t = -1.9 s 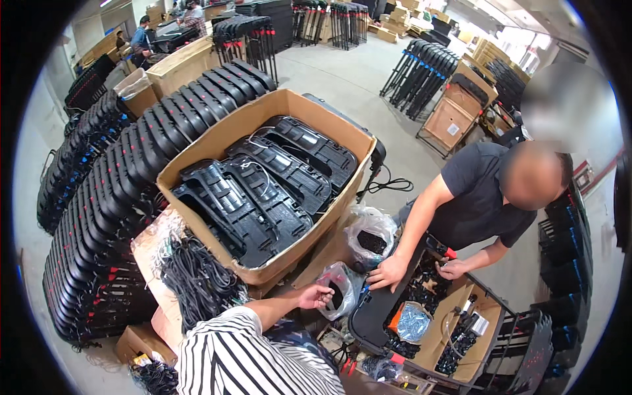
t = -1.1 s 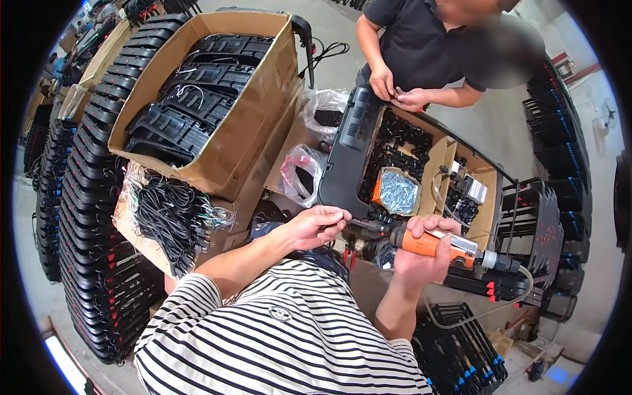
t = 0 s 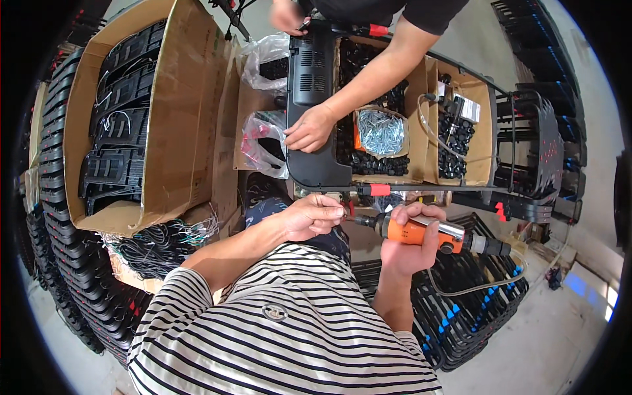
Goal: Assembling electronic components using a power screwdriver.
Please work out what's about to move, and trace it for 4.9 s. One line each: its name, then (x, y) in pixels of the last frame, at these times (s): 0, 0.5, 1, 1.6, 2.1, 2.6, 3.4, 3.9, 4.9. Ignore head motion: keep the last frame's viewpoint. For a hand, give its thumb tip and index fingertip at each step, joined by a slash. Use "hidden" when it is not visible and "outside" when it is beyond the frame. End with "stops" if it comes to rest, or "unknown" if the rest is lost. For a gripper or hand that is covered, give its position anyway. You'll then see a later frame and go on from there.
orange pneumatic screwdriver: (429, 234) (417, 213) (412, 205) (387, 207) (384, 207) (404, 216) (395, 216) (363, 158) (331, 79)
left hand: (340, 210)/(339, 215) (306, 177)/(295, 195) (303, 173)/(283, 182) (305, 174)/(285, 182) (304, 172)/(285, 185) (277, 181)/(283, 186) (299, 161)/(303, 160) (292, 132)/(298, 135) (301, 114)/(295, 125)
right hand: (438, 225)/(428, 211) (419, 198)/(415, 190) (402, 186)/(407, 182) (366, 190)/(375, 184) (362, 191)/(370, 184) (389, 201)/(393, 192) (391, 211)/(386, 181) (355, 148)/(357, 126) (307, 70)/(313, 62)

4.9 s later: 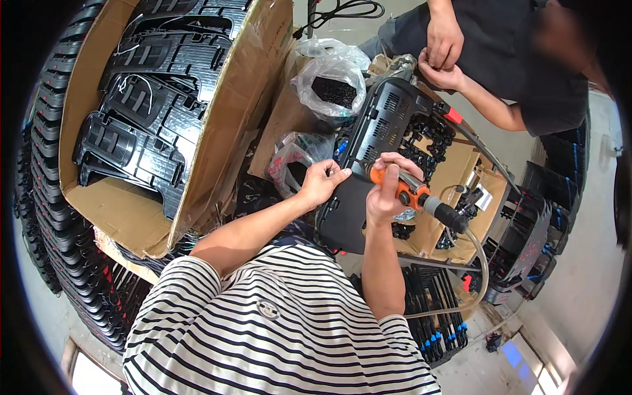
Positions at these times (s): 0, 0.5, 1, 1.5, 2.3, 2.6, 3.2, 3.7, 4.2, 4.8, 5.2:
orange pneumatic screwdriver: (409, 192) (397, 178) (392, 173) (404, 297) (388, 338) (381, 319) (385, 296) (369, 287) (362, 283) (361, 287) (357, 295)
handful of small black screws: hidden hidden (286, 207) (308, 235) (321, 276) (317, 264) (297, 247) (302, 256) hidden hidden hidden
left hand: (348, 171)/(338, 178) (328, 169)/(329, 178) (291, 189)/(300, 197) (316, 216)/(325, 229) (328, 261)/(338, 269) (322, 248)/(336, 254) (302, 234)/(312, 240) (310, 244)/(318, 249) (311, 248)/(317, 253) (313, 251)/(317, 255) (314, 255)/(319, 258)
right hand: (391, 165)/(400, 160) (374, 156)/(382, 153) (374, 154)/(381, 148) (398, 286)/(399, 271) (383, 333)/(386, 316) (373, 309)/(377, 298) (374, 280)/(380, 273) (355, 272)/(363, 267) (346, 269)/(354, 265) (344, 270)/(353, 267) (339, 275)/(351, 272)

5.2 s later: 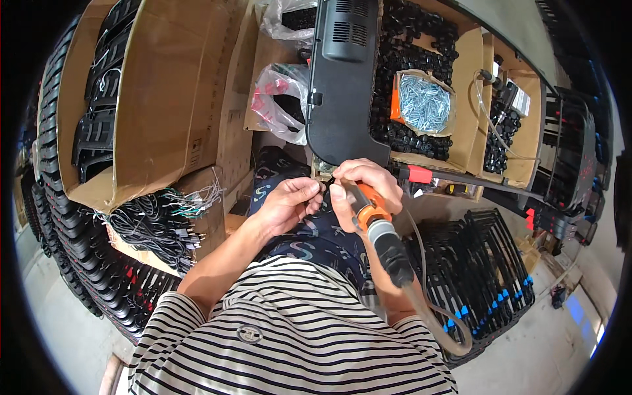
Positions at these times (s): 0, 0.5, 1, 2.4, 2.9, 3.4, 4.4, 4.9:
orange pneumatic screwdriver: (371, 215) (378, 216) (405, 203) (331, 147) (321, 149) (357, 154) (326, 131) (333, 126)
left hand: (314, 184)/(323, 187) (321, 176)/(331, 177) (324, 170)/(336, 173) (326, 145)/(316, 148) (330, 145)/(313, 152) (321, 190)/(297, 149) (350, 140)/(325, 130) (257, 167)/(270, 157)
right hand: (332, 183)/(349, 173) (340, 192)/(356, 177) (426, 209)/(412, 181) (307, 133)/(323, 111) (298, 140)/(314, 117) (305, 131)/(317, 112) (342, 125)/(324, 107) (304, 118)/(310, 101)

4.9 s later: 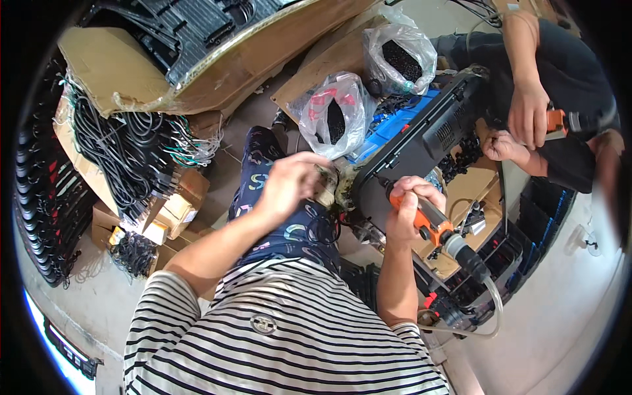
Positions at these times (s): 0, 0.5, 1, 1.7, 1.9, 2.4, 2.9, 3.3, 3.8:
orange pneumatic screwdriver: (427, 219) (452, 264) (500, 328) (489, 296) (482, 291) (528, 199) (534, 149) (544, 203) (548, 233)
left hand: (310, 175)/(325, 173) (343, 178)/(339, 189) (454, 216)/(446, 225) (456, 231)/(447, 236) (449, 254)/(435, 262) (279, 161)/(278, 167) (306, 138)/(307, 142) (490, 154)/(478, 168) (513, 155)/(504, 166)
right hand: (408, 193)/(420, 186) (440, 240)/(448, 227) (504, 335)/(505, 310) (500, 297)/(499, 285) (495, 293)/(495, 282) (537, 186)/(534, 184) (539, 137)/(538, 140) (552, 195)/(550, 190) (554, 228)/(553, 219)

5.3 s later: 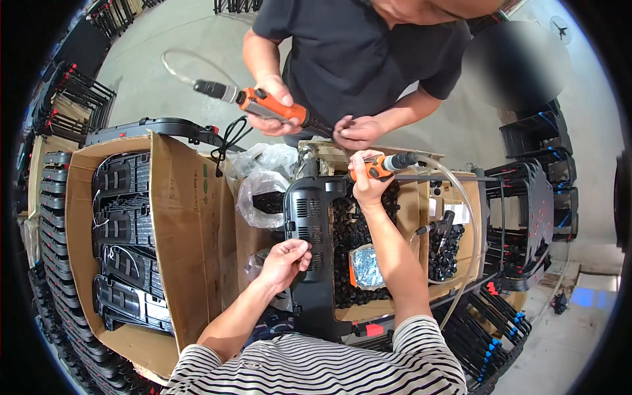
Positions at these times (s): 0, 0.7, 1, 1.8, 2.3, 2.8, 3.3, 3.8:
orange pneumatic screwdriver: (376, 168) (412, 227) (416, 238) (348, 161) (341, 156) (356, 176) (436, 308) (422, 350)
left hand: (304, 244)/(308, 246) (325, 228)/(330, 229) (329, 226)/(336, 229) (286, 290)/(295, 285) (283, 295)/(292, 293) (273, 291)/(278, 292) (275, 279)/(275, 277) (270, 270)/(274, 275)
right hand: (358, 157)/(365, 156) (405, 210)/(401, 204) (416, 223)/(408, 216) (329, 149)/(335, 150) (321, 150)/(328, 148) (340, 156)/(347, 156) (428, 293)/(432, 290) (425, 352)/(431, 349)

